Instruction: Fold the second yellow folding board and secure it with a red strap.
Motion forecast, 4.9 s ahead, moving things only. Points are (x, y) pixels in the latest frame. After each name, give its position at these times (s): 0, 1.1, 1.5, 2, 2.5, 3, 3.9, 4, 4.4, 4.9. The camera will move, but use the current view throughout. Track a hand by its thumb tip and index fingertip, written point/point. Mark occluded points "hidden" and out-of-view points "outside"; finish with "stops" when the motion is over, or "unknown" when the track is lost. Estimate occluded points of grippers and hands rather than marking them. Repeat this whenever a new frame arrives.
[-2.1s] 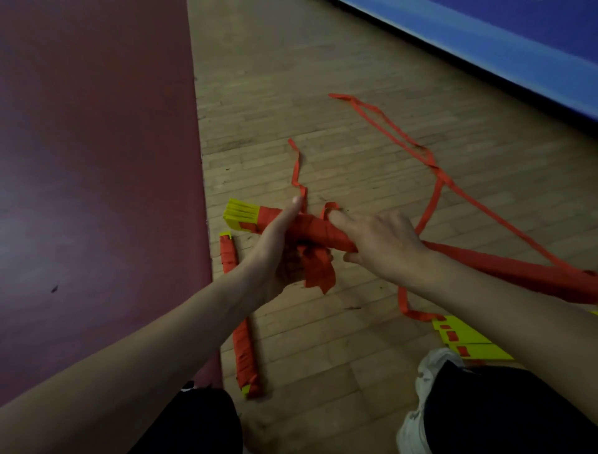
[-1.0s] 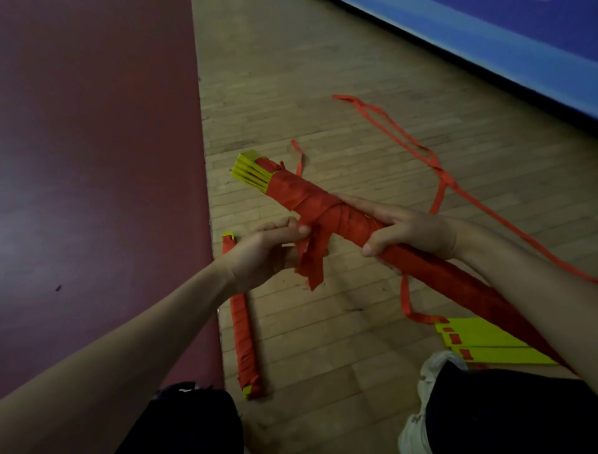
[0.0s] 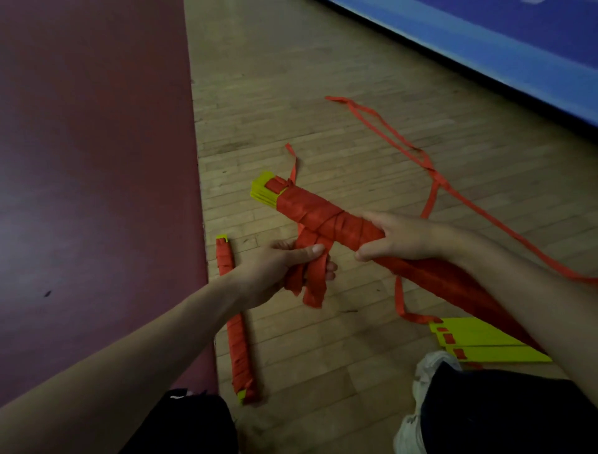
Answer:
yellow folding board wrapped in red strap: (383, 248) (344, 237) (365, 226) (350, 228) (394, 224) (382, 234) (355, 224) (349, 231) (360, 222) (334, 227)
left hand: (324, 250)/(330, 257) (294, 200)/(323, 234) (291, 194)/(320, 221) (310, 240)/(317, 244) (308, 229)/(320, 234) (282, 204)/(298, 228) (305, 227)/(312, 234) (312, 237)/(317, 243) (306, 227)/(316, 232) (278, 193)/(293, 221)
right hand: (349, 261)/(341, 233) (325, 258)/(332, 238) (354, 235)/(354, 247) (338, 241)/(353, 241) (331, 232)/(340, 197) (342, 246)/(322, 202) (331, 227)/(348, 239) (330, 238)/(348, 244) (326, 232)/(334, 202) (344, 241)/(319, 202)

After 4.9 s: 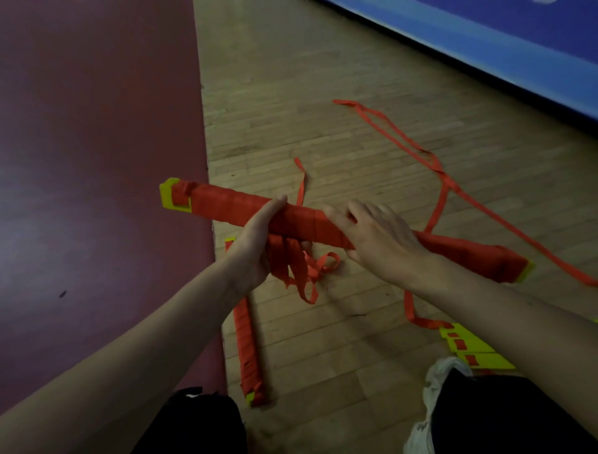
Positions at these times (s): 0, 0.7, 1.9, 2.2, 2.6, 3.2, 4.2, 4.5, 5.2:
yellow folding board wrapped in red strap: (344, 230) (346, 233) (376, 235) (369, 235) (356, 234) (344, 232) (333, 209) (329, 217) (324, 221)
left hand: (289, 197)/(304, 225) (297, 195)/(323, 224) (312, 244)/(321, 247) (306, 240)/(319, 243) (300, 205)/(314, 229) (293, 197)/(318, 225) (311, 224)/(323, 228) (305, 189)/(325, 218) (307, 203)/(323, 223)
right hand: (354, 245)/(329, 206) (345, 248)/(361, 265) (340, 245)/(350, 220) (343, 245)/(344, 205) (359, 246)/(345, 217) (341, 244)/(352, 261) (336, 225)/(341, 190) (350, 237)/(348, 201) (347, 245)/(356, 259)

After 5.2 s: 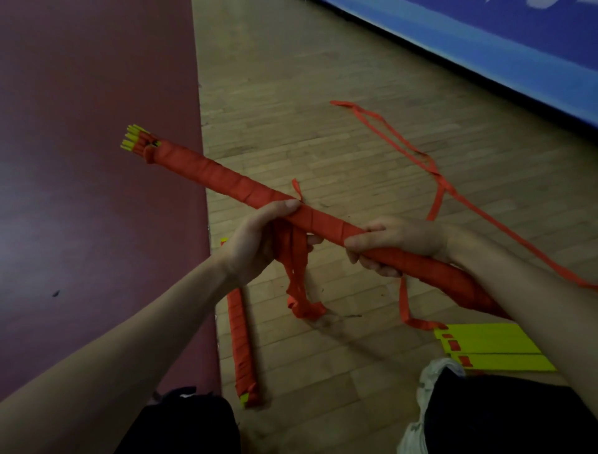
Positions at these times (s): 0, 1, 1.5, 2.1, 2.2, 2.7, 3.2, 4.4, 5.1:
yellow folding board wrapped in red strap: (318, 223) (316, 207) (318, 211) (292, 219) (297, 222) (315, 216) (326, 216) (277, 208) (305, 192)
left hand: (301, 204)/(317, 224) (314, 226)/(327, 238) (303, 232)/(324, 233) (290, 210)/(317, 226) (295, 212)/(318, 230) (314, 245)/(323, 234) (319, 233)/(326, 240) (299, 206)/(313, 226) (307, 239)/(320, 244)
right hand: (340, 247)/(349, 261) (334, 235)/(346, 219) (340, 237)/(345, 201) (326, 246)/(337, 225) (334, 263)/(339, 249) (358, 245)/(365, 252) (348, 240)/(358, 238) (331, 255)/(331, 245) (347, 242)/(362, 247)

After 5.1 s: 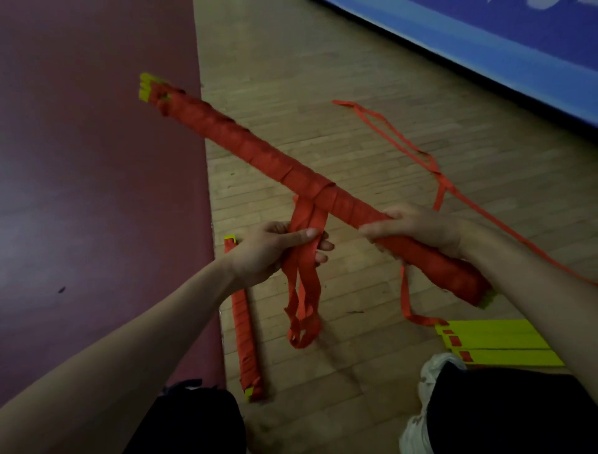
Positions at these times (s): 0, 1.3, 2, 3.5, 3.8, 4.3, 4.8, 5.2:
yellow folding board wrapped in red strap: (313, 187) (291, 217) (290, 195) (274, 207) (275, 202) (294, 179) (291, 184) (274, 195)
left hand: (314, 233)/(327, 238) (303, 202)/(319, 225) (310, 221)/(322, 224) (306, 204)/(327, 225) (314, 211)/(331, 235) (318, 227)/(331, 236) (325, 219)/(337, 237) (324, 220)/(333, 225)
right hand: (354, 235)/(368, 240) (327, 247)/(332, 205) (350, 249)/(357, 249) (337, 243)/(343, 206) (348, 273)/(353, 265) (360, 253)/(374, 248) (349, 227)/(363, 226) (356, 224)/(365, 196)

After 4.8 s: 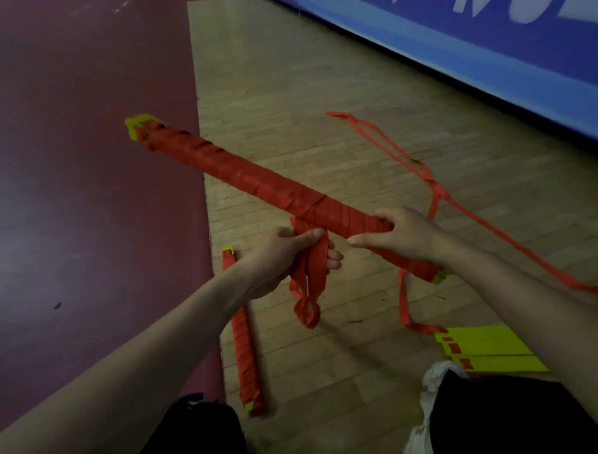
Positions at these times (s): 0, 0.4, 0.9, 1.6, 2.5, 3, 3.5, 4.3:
yellow folding board wrapped in red strap: (288, 197) (272, 207) (251, 209) (282, 183) (273, 216) (252, 213) (272, 190) (264, 203)
left hand: (322, 231)/(335, 248) (321, 231)/(331, 237) (301, 209)/(320, 233) (313, 233)/(327, 239) (317, 238)/(330, 244) (317, 224)/(327, 237) (321, 239)/(335, 240) (324, 229)/(334, 238)
right hand: (346, 238)/(360, 237) (353, 234)/(360, 207) (329, 252)/(343, 227) (352, 253)/(357, 251) (341, 256)/(346, 219) (334, 273)/(343, 251) (353, 260)/(359, 251) (358, 248)/(358, 210)

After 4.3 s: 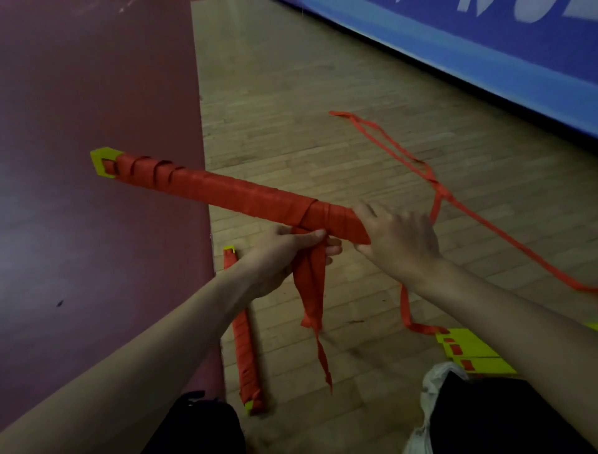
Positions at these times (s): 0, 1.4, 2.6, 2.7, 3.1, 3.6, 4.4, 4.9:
yellow folding board wrapped in red strap: (264, 202) (284, 161) (244, 216) (240, 207) (262, 187) (271, 184) (259, 187) (217, 189)
left hand: (324, 229)/(334, 237) (320, 230)/(330, 240) (310, 214)/(326, 228) (308, 211)/(322, 223) (329, 221)/(334, 235) (317, 238)/(318, 230) (331, 235)/(336, 241) (330, 223)/(332, 225)
right hand: (358, 248)/(359, 209) (355, 237)/(367, 233) (345, 243)/(342, 217) (329, 253)/(338, 216) (346, 272)/(348, 275) (349, 264)/(357, 253) (352, 243)/(355, 227) (363, 223)/(358, 196)

